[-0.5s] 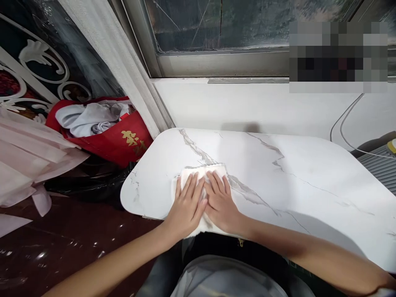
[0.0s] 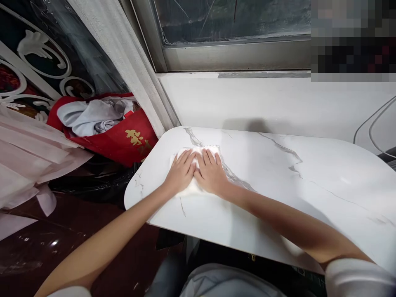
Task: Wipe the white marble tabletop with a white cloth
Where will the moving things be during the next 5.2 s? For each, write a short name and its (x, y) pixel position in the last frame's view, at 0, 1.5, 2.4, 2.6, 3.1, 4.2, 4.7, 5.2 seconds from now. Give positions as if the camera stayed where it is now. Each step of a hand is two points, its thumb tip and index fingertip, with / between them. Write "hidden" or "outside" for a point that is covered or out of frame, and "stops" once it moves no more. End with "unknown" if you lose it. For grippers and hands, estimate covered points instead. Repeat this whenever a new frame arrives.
white cloth: (196, 171) (150, 194) (183, 138) (182, 140) (164, 177) (207, 138) (205, 165) (217, 216)
left hand: (193, 164)/(196, 154) (144, 187)/(150, 174) (178, 123)/(185, 128) (177, 128)/(183, 130) (157, 173)/(164, 162) (208, 128)/(210, 129) (204, 157)/(208, 149) (215, 206)/(221, 186)
right hand: (197, 168)/(198, 154) (143, 196)/(148, 175) (182, 135)/(184, 127) (180, 137)/(182, 129) (161, 175)/(166, 159) (207, 133)/(209, 126) (206, 162)/(207, 149) (219, 216)/(215, 192)

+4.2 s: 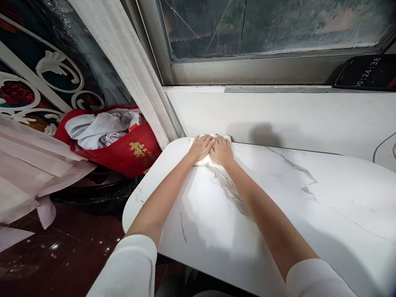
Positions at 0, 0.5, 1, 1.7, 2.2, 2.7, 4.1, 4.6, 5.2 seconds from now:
white cloth: (212, 150) (209, 180) (221, 244) (242, 159) (251, 183) (302, 275) (364, 280) (344, 212) (332, 173)
left hand: (212, 140)/(215, 141) (208, 172)/(212, 163) (219, 232)/(226, 208) (241, 150)/(241, 151) (254, 172)/(252, 164) (319, 284)/(303, 235) (383, 276)/(362, 235) (352, 203)/(345, 187) (341, 167)/(332, 156)
right hand: (212, 145)/(213, 138) (210, 177)/(211, 163) (223, 245)/(219, 214) (244, 156)/(239, 147) (257, 179)/(251, 166) (307, 271)/(304, 235) (375, 275)/(370, 237) (350, 207)/(342, 184) (340, 169)/(332, 156)

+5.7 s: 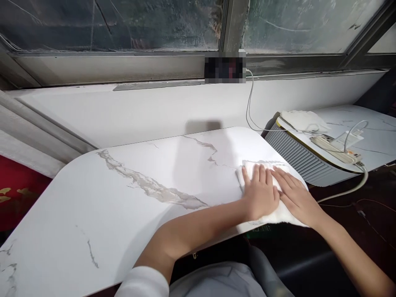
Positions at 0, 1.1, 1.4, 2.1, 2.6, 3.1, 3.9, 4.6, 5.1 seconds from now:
white cloth: (271, 193) (237, 138) (242, 151) (229, 198) (203, 145) (200, 156) (179, 199) (164, 155) (137, 221)
left hand: (277, 185)/(269, 169) (237, 131)/(235, 126) (241, 144)/(239, 137) (231, 190)/(230, 174) (201, 139)/(201, 133) (199, 150)/(198, 142) (176, 192)/(179, 177) (159, 149)/(163, 143) (129, 216)/(135, 196)
right hand: (277, 190)/(270, 171) (238, 132)/(235, 126) (243, 146)/(240, 138) (234, 193)/(229, 173) (205, 140)/(201, 133) (202, 150)/(199, 142) (181, 197)/(176, 178) (165, 152)/(163, 142) (133, 225)/(131, 199)

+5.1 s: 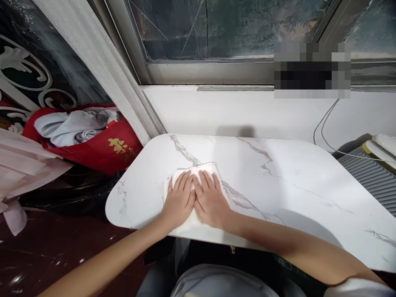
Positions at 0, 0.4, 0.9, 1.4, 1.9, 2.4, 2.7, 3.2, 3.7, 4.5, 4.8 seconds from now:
white cloth: (196, 196) (182, 191) (194, 147) (181, 166) (141, 207) (163, 154) (170, 146) (158, 160) (147, 202) (186, 147) (188, 157)
left hand: (191, 190)/(195, 176) (180, 184)/(185, 172) (191, 139)/(195, 137) (177, 158)/(183, 152) (134, 198)/(143, 184) (162, 149)/(166, 143) (167, 139)/(172, 135) (157, 154)/(161, 147) (142, 196)/(150, 181) (184, 139)/(189, 136) (185, 149)/(189, 144)
right hand: (193, 198)/(193, 177) (184, 193)/(183, 174) (193, 144)/(194, 136) (180, 165)/(182, 152) (134, 210)/(139, 186) (163, 153)/(163, 144) (167, 143)/(170, 135) (157, 159)/(159, 148) (140, 208)/(146, 184) (186, 144)/(186, 137) (187, 154)/(187, 145)

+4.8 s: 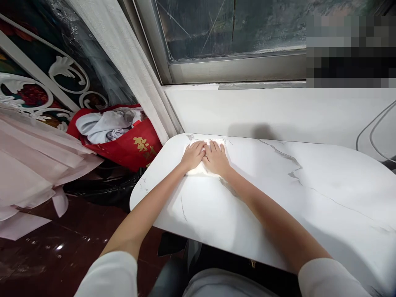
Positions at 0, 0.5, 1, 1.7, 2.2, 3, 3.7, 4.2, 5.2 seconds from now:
white cloth: (205, 158) (209, 214) (216, 187) (234, 148) (246, 197) (255, 161) (268, 171) (307, 241) (290, 159)
left hand: (203, 150)/(208, 145) (206, 203)/(209, 186) (216, 180)/(218, 169) (233, 141)/(235, 137) (248, 189)/(247, 175) (256, 151)/(259, 146) (269, 161)/(269, 153) (319, 237)/(311, 210) (293, 150)/(293, 145)
right hand: (205, 155)/(205, 145) (207, 215)/(205, 191) (218, 189)/(215, 172) (236, 145)/(232, 138) (251, 197)/(245, 179) (260, 156)/(254, 146) (271, 166)/(266, 154) (313, 246)/(308, 212) (296, 156)/(290, 146)

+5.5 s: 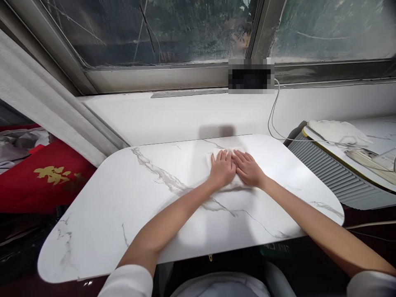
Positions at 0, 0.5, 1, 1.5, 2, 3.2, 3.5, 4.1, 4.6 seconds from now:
white cloth: (232, 169) (245, 194) (246, 197) (246, 195) hidden hidden (246, 192) stops
left hand: (233, 161)/(232, 153) (245, 186)/(242, 173) stops
right hand: (235, 166)/(230, 156) (249, 179)/(239, 171) (237, 88)/(249, 65) (235, 85)/(247, 67) (244, 78)/(249, 67) (248, 83)/(256, 70) (251, 77)/(256, 69) (261, 75)/(261, 66) (261, 77)/(263, 71)

